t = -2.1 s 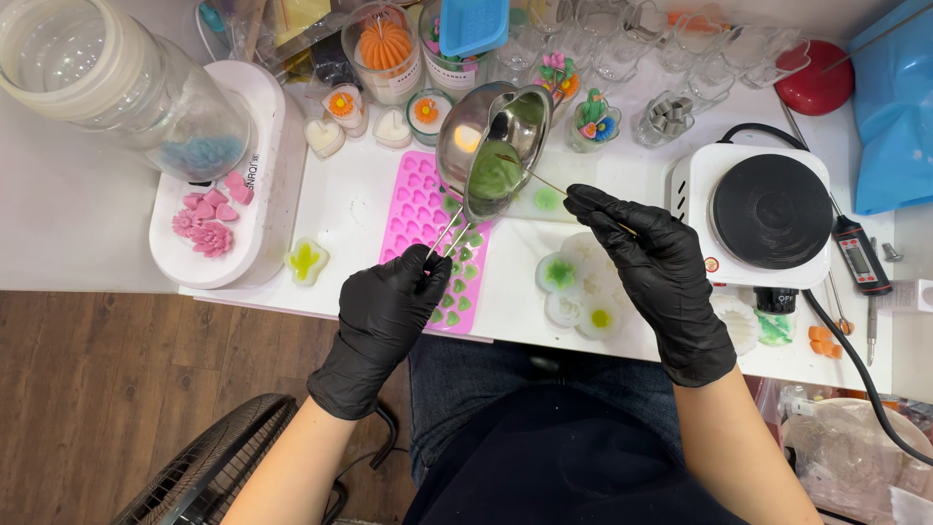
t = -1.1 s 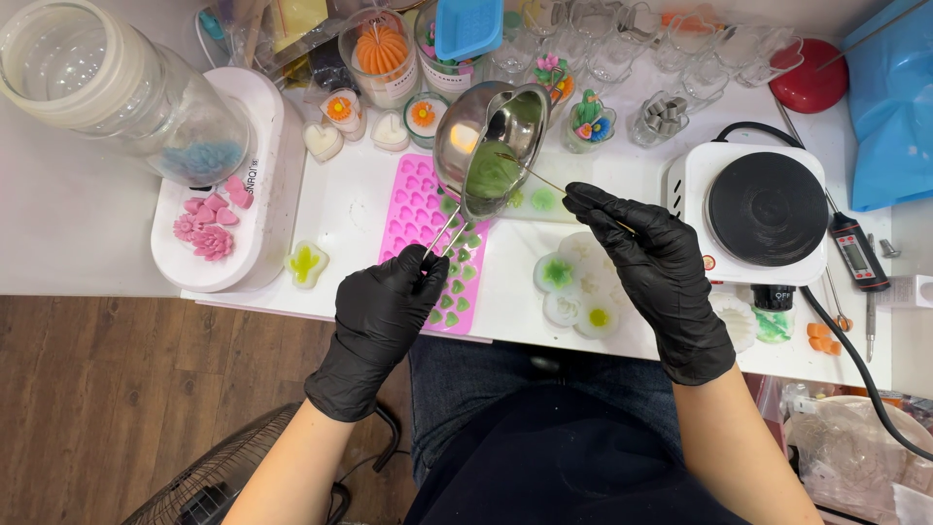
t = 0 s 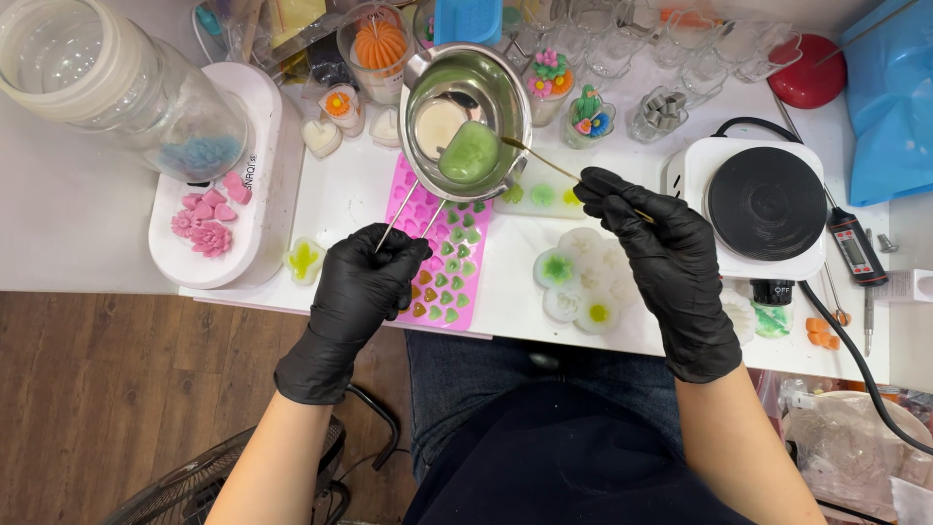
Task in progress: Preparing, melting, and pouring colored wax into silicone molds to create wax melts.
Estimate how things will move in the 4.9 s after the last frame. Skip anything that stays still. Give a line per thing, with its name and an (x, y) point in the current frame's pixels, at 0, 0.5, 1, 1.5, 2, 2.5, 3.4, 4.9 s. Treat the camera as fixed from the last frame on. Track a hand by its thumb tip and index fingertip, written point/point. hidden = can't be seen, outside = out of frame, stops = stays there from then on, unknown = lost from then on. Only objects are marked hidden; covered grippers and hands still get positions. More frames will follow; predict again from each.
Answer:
stainless steel melting pot: (465, 125) (482, 101) (565, 190) (587, 230) (598, 244) (602, 247) (607, 245) (601, 239)
long gold spoon: (577, 178) (678, 172) (731, 259) (723, 298) (720, 299) (713, 298) (711, 297) (685, 270)
left hand: (426, 248)/(419, 260) (429, 252)/(429, 262) (492, 320)/(487, 324) (504, 341)/(492, 330) (505, 347)/(501, 330) (500, 347)/(504, 329) (503, 345)/(506, 330) (506, 349)/(494, 332)
right hand: (607, 212)/(599, 178) (745, 211)/(733, 188) (807, 292)/(785, 272) (787, 330)/(775, 306) (777, 327)/(756, 301) (767, 328)/(754, 305) (765, 328)/(758, 305) (741, 282)/(725, 269)

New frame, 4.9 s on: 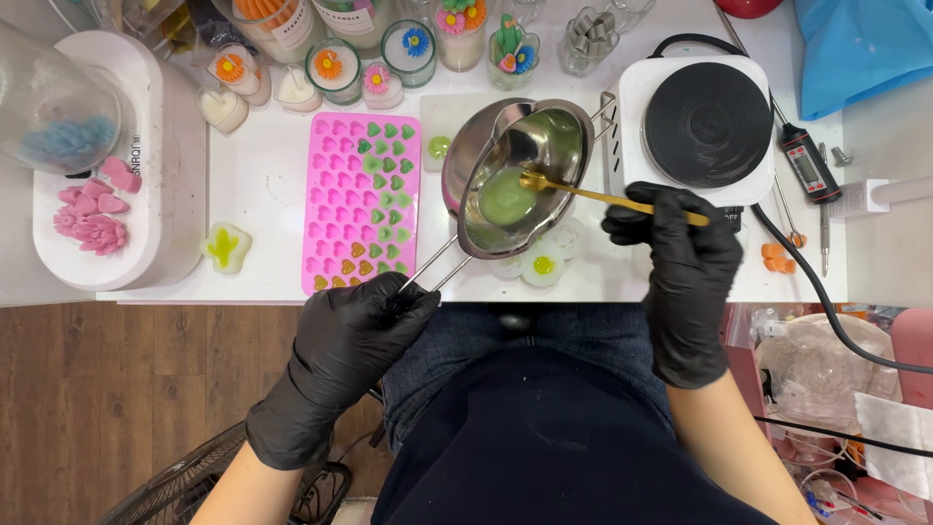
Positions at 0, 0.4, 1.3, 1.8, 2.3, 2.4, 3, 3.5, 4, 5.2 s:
stainless steel melting pot: (518, 178) (502, 171) (467, 158) (483, 167) (488, 171) (482, 169) (463, 159) (471, 167) (497, 175) (450, 159)
long gold spoon: (614, 200) (593, 212) (616, 248) (589, 206) (573, 219) (582, 226) (615, 252) (615, 223) (567, 215) (613, 252)
left hand: (431, 310)/(417, 294) (427, 311)/(412, 302) (407, 303)/(398, 302) (416, 312)/(401, 304) (421, 315)/(403, 307) (417, 314)/(400, 304) (405, 303)/(396, 299) (413, 312)/(397, 305) (429, 321)/(416, 304) (402, 306)/(390, 301)
right hand: (669, 203)/(655, 193) (656, 205)/(625, 202) (664, 250)/(646, 241) (641, 211)/(621, 200) (632, 218)/(601, 213) (642, 224)/(611, 219) (665, 259)/(650, 247) (677, 228)/(652, 219) (622, 215)/(599, 206) (656, 264)/(650, 248)

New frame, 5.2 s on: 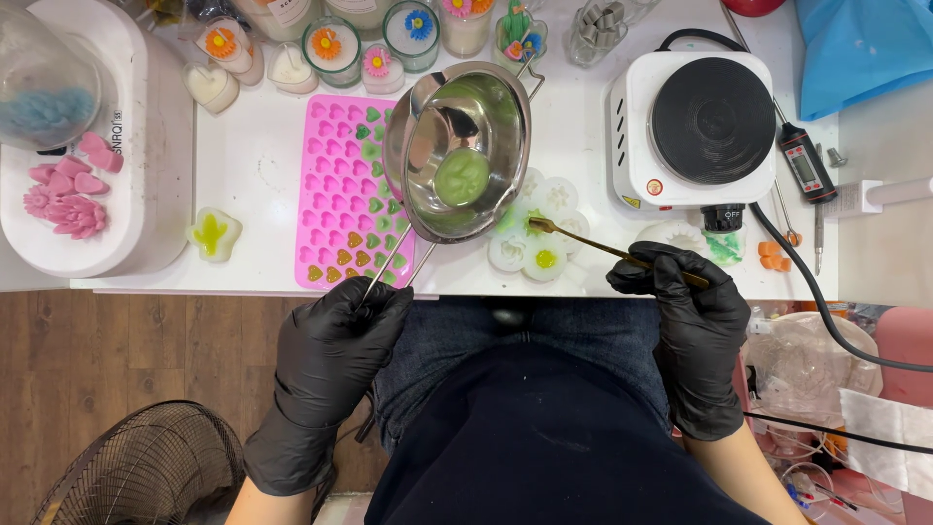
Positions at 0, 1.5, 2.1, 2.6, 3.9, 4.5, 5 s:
long gold spoon: (618, 252) (613, 235) (616, 245) (611, 249) (611, 250) (619, 254) (636, 215)
right hand: (661, 266)/(654, 249) (671, 233)/(644, 229) (662, 255)/(656, 240) (651, 267)/(663, 247) (648, 266)/(655, 247) (650, 273)/(658, 254) (705, 220)/(675, 212)

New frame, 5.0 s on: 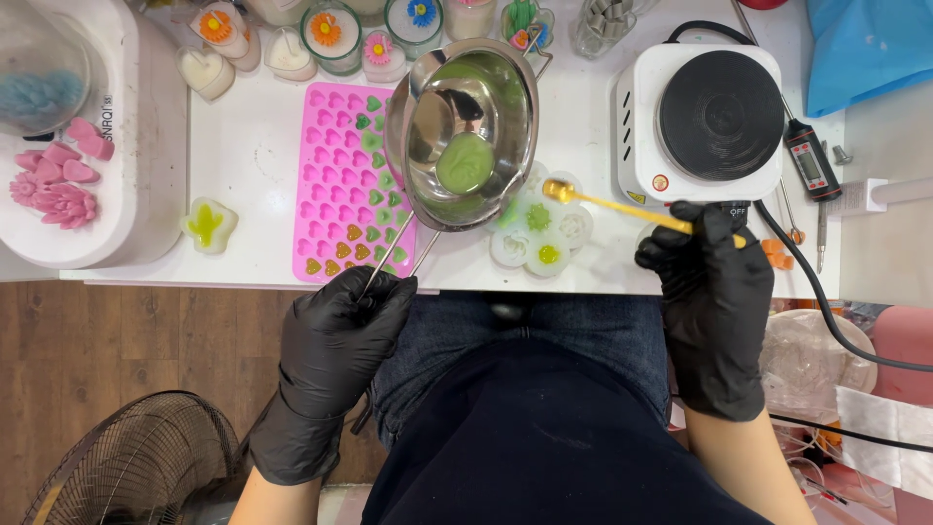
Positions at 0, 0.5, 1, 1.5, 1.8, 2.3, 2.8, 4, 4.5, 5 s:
stainless steel melting pot: (461, 137) (401, 149) (261, 214) (231, 239) (232, 242) (234, 232) (244, 230) (241, 228) (248, 226) (249, 226)
long gold spoon: (644, 214) (566, 161) (396, 200) (351, 226) (350, 230) (343, 230) (340, 233) (345, 229) (348, 230) (352, 230)
left hand: (410, 294)/(394, 289) (365, 323)/(357, 313) (265, 382)/(251, 377) (242, 398)/(220, 399) (238, 399)/(214, 402) (236, 392)/(209, 398) (239, 390)/(213, 394) (233, 392)/(208, 398) (238, 388)/(214, 394) (239, 389)/(216, 393)
right hand: (715, 221)/(683, 212) (647, 157)/(605, 150) (444, 189)/(422, 179) (387, 228)/(370, 206) (383, 239)/(369, 214) (389, 238)/(372, 215) (374, 242)/(356, 216) (382, 251)/(365, 222) stops

